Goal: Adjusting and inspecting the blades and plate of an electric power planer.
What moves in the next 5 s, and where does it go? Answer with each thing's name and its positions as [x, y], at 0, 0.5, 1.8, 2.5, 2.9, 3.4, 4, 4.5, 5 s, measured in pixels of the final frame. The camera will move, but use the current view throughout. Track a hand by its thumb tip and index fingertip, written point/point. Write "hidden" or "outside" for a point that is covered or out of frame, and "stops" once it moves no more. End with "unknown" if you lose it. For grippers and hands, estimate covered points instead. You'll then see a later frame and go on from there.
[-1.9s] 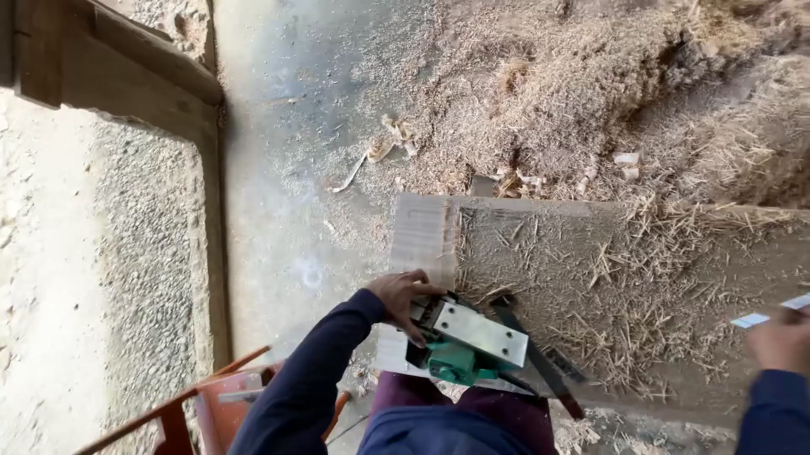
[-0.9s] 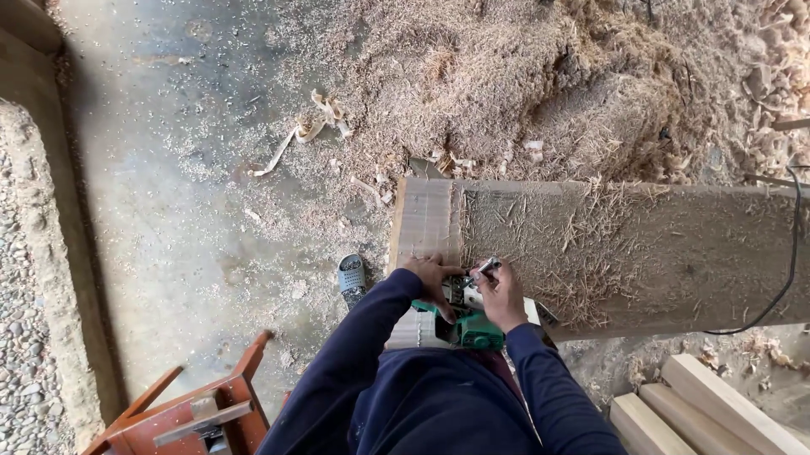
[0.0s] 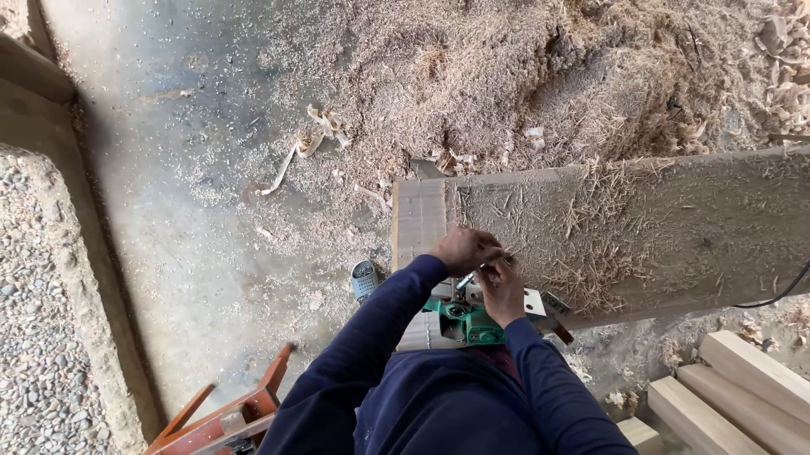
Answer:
metal T-handle socket wrench: [475, 273] [476, 268] [504, 245] [457, 284] stops
left hand: [504, 255]/[497, 250] [492, 243]/[497, 237] [450, 319]/[457, 268] [447, 334]/[454, 268] [452, 332]/[452, 267] stops
right hand: [475, 271]/[482, 267] [473, 270]/[480, 263] [504, 252]/[497, 243] [461, 283]/[453, 277] [467, 284]/[455, 278] [466, 283]/[458, 277] [467, 286]/[458, 283] [459, 289]/[464, 281] [464, 293]/[457, 285]

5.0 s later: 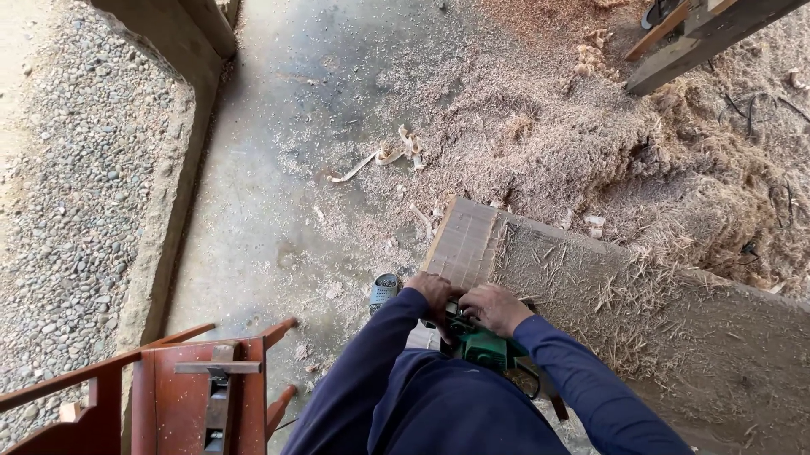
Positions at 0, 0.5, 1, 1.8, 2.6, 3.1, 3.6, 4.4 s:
right hand: [467, 315]/[463, 305] [477, 315]/[466, 306] [470, 298]/[468, 291] [470, 289]/[472, 285] [467, 297]/[468, 291] [473, 297]/[464, 291] [466, 299]/[472, 286] [465, 296]/[465, 289]

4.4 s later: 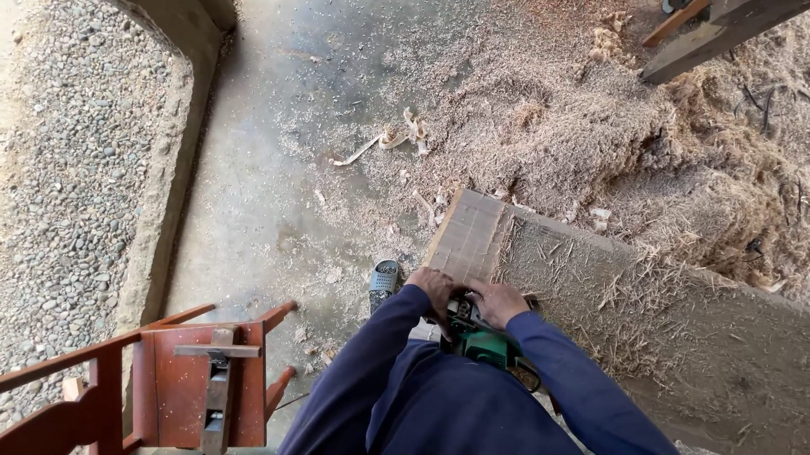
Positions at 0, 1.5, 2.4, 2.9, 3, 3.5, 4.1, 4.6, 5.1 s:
metal T-handle socket wrench: [468, 296] [465, 296] [464, 305] [462, 306] [463, 305] [466, 310] [461, 310] [496, 296] [531, 281]
left hand: [446, 343]/[467, 289] [447, 345]/[466, 292] [444, 346]/[460, 301] [446, 345]/[455, 299] [445, 346]/[454, 301] [446, 347]/[467, 302] stops
right hand: [468, 296]/[468, 288] [463, 296]/[465, 290] [467, 303]/[467, 295] [464, 306]/[460, 294] [465, 308]/[462, 298] [470, 309]/[475, 305] [473, 314]/[468, 307] [472, 331]/[463, 312] [536, 284]/[541, 279]

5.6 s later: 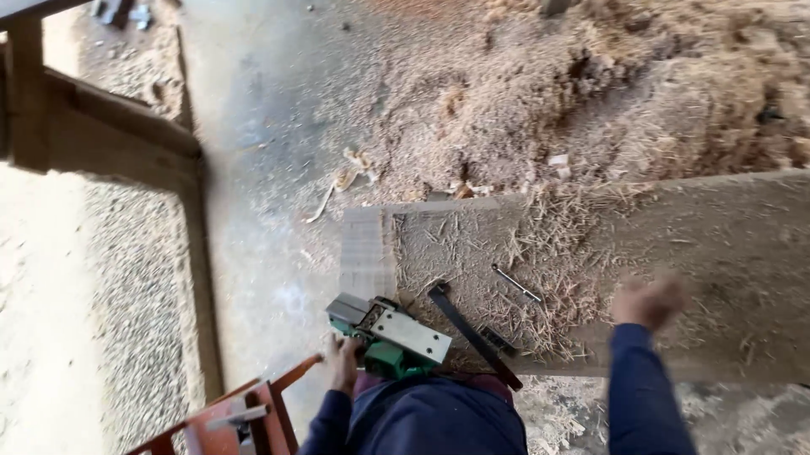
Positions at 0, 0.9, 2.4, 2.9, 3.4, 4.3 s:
green electric planer: [389, 337] [383, 351] [299, 381] [318, 376] [326, 382] [293, 422]
dark metal planer blade plate: [499, 343] [499, 343] hidden [483, 341] [489, 341] [438, 327]
left hand: [366, 342]/[333, 324] [349, 326]/[338, 328] [367, 327]/[343, 316] [371, 323]/[345, 310] [366, 322]/[339, 305] [365, 353]/[351, 335]
right hand: [620, 285]/[636, 269] [672, 288]/[681, 286] [377, 331]/[380, 324] [481, 340]/[493, 332] [494, 349]/[505, 337] [436, 323]/[441, 309]

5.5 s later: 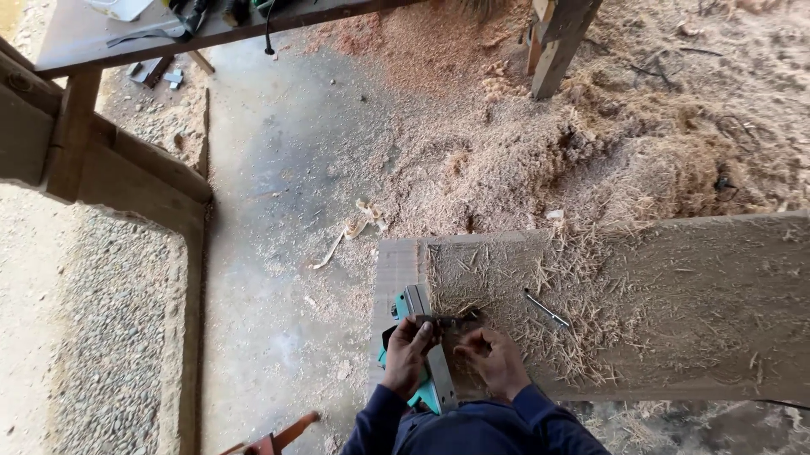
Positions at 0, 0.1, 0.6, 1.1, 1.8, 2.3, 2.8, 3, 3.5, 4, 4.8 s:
green electric planer: [421, 351] [421, 351] [421, 351] [421, 351] [421, 351] [410, 358] [422, 341] [428, 334] [441, 322] [445, 313] [436, 310]
dark metal planer blade plate: [438, 321] [447, 325] [500, 313] [460, 343] [453, 347] [488, 323] [441, 313] [438, 311] [434, 305] [434, 306] [433, 313]
left hand: [429, 325]/[430, 323] [432, 328]/[433, 325] [392, 318]/[404, 316] [449, 342]/[449, 336] [450, 351]/[448, 344] [417, 334]/[400, 309] [430, 341]/[416, 320] [429, 339]/[411, 319] [430, 340]/[414, 319] [429, 339]/[414, 314] [429, 336]/[419, 321]
right hand: [459, 348]/[469, 346] [461, 343]/[464, 333] [507, 329]/[501, 332] [475, 342]/[469, 339] [467, 359]/[471, 350] [488, 330]/[491, 321] [449, 315]/[452, 307] [444, 312]/[445, 304] [442, 308]/[439, 301] [442, 307]/[440, 300] [449, 317]/[439, 308]

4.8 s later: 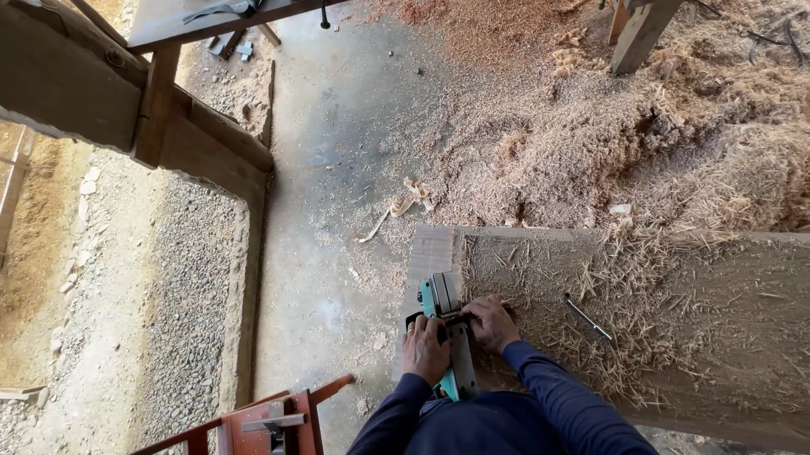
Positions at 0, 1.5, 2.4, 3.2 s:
left hand: [449, 343]/[441, 326] [442, 319]/[432, 317] stops

